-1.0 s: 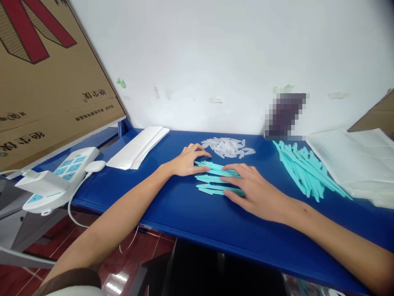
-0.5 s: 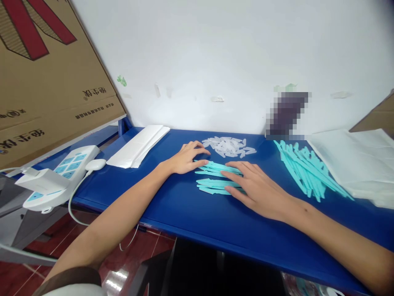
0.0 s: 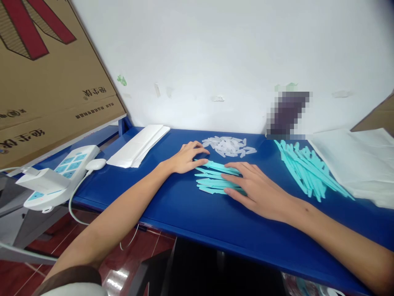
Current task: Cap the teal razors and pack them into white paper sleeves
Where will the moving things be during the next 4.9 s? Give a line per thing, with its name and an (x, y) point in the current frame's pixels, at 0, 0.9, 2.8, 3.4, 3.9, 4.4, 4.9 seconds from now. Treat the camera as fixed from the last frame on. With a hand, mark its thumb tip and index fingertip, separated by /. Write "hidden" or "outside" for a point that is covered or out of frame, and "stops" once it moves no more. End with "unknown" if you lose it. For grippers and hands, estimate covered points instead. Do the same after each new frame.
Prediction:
small pile of teal razors: (216, 178) (216, 178) (225, 179) (218, 179) stops
left hand: (209, 161)/(211, 155) (207, 157)/(209, 155) (218, 176)/(226, 168) (210, 166)/(215, 158) (212, 167)/(215, 153) (213, 177)/(217, 154) (213, 184)/(218, 153)

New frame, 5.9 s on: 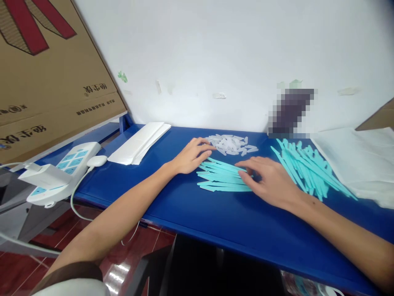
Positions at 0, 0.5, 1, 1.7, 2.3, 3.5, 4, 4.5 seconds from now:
pair of teal razors: hidden hidden (223, 164) (225, 164) (233, 158) (256, 141) (252, 135) hidden
clear razor cap: hidden hidden hidden (206, 149) (204, 148) (204, 141) (210, 148) (230, 150)
left hand: (211, 152)/(216, 150) (203, 148)/(208, 146) (210, 143)/(210, 140) (207, 151)/(207, 148) (203, 150)/(199, 149) (207, 144)/(202, 139) (211, 150)/(206, 148) (231, 154)/(231, 152)
right hand: (240, 172)/(235, 168) (240, 165)/(243, 170) (238, 172)/(245, 177) (242, 175)/(244, 177) (250, 163)/(251, 167) (274, 150)/(268, 151) (264, 148)/(260, 152) unknown

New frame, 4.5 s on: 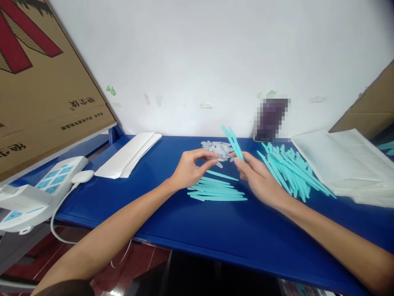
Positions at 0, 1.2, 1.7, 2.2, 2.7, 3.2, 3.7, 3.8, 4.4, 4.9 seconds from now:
pair of teal razors: hidden (243, 153) (239, 155) (234, 155) (230, 159) (229, 162) (227, 167) (227, 167) (221, 167) (220, 169)
clear razor cap: (218, 159) (223, 164) (224, 162) (203, 149) (208, 154) (210, 158) (217, 164) (217, 164) hidden hidden
left hand: (219, 162)/(219, 160) (228, 169)/(227, 162) (228, 166)/(228, 163) (205, 154)/(207, 139) (206, 156)/(209, 153) (209, 159)/(212, 157) (215, 166)/(222, 164) (216, 166)/(222, 164) (205, 159)/(207, 156) (198, 158)/(201, 157)

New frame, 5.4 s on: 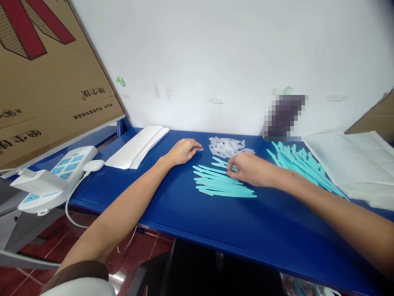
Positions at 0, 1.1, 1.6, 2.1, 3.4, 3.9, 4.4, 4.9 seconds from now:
few teal razors: hidden (220, 173) (248, 144) (255, 140) (243, 150) (238, 157) stops
clear razor cap: (200, 149) (207, 146) (213, 147) (206, 146) (203, 153) (204, 155) (214, 153) (221, 156)
left hand: (198, 149)/(203, 149) (208, 148)/(205, 146) (212, 150)/(215, 150) (205, 148)/(205, 148) (205, 154)/(201, 154) (203, 157)/(205, 157) (213, 155)/(215, 154) (219, 158)/(223, 157)
right hand: (229, 172)/(232, 177) (236, 177)/(237, 179) (253, 156)/(252, 156) (260, 154)/(259, 154) (252, 157)/(249, 158) (250, 161)/(242, 157) (249, 162)/(240, 157) (247, 165)/(237, 161)

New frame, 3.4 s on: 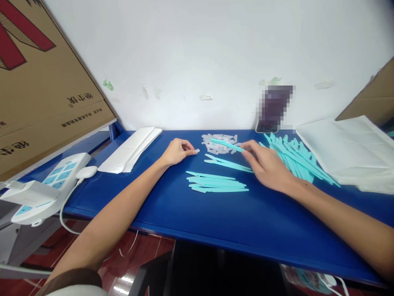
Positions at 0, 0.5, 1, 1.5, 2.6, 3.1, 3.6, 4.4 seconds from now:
few teal razors: (231, 146) (228, 153) (226, 153) (225, 155) (221, 162) (231, 165) stops
clear razor cap: (196, 151) (197, 154) (206, 151) (212, 153) hidden hidden hidden hidden
clear razor cap: hidden hidden hidden hidden hidden hidden (204, 148) (196, 154)
left hand: (198, 153)/(194, 153) (196, 155)/(198, 155) (205, 153)/(207, 151) (210, 155)/(214, 154) (209, 154)/(197, 161) (200, 148)/(209, 144) (196, 151)/(205, 150) (195, 150)/(194, 150)
right hand: (242, 152)/(240, 153) (241, 156)/(234, 152) (241, 157)/(232, 153) (239, 160)/(229, 156) (232, 165)/(227, 164) (226, 174)/(224, 171) (226, 180)/(226, 184) (238, 179)/(243, 184)

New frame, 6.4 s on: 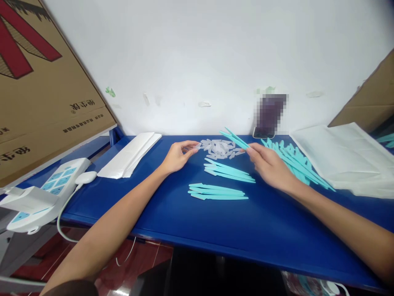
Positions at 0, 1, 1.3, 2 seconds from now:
few teal razors: (237, 141) (238, 141) (234, 146) (229, 152)
right hand: (246, 148)/(240, 155) (244, 151)/(241, 160) (241, 156)/(236, 158) (239, 159)/(232, 160)

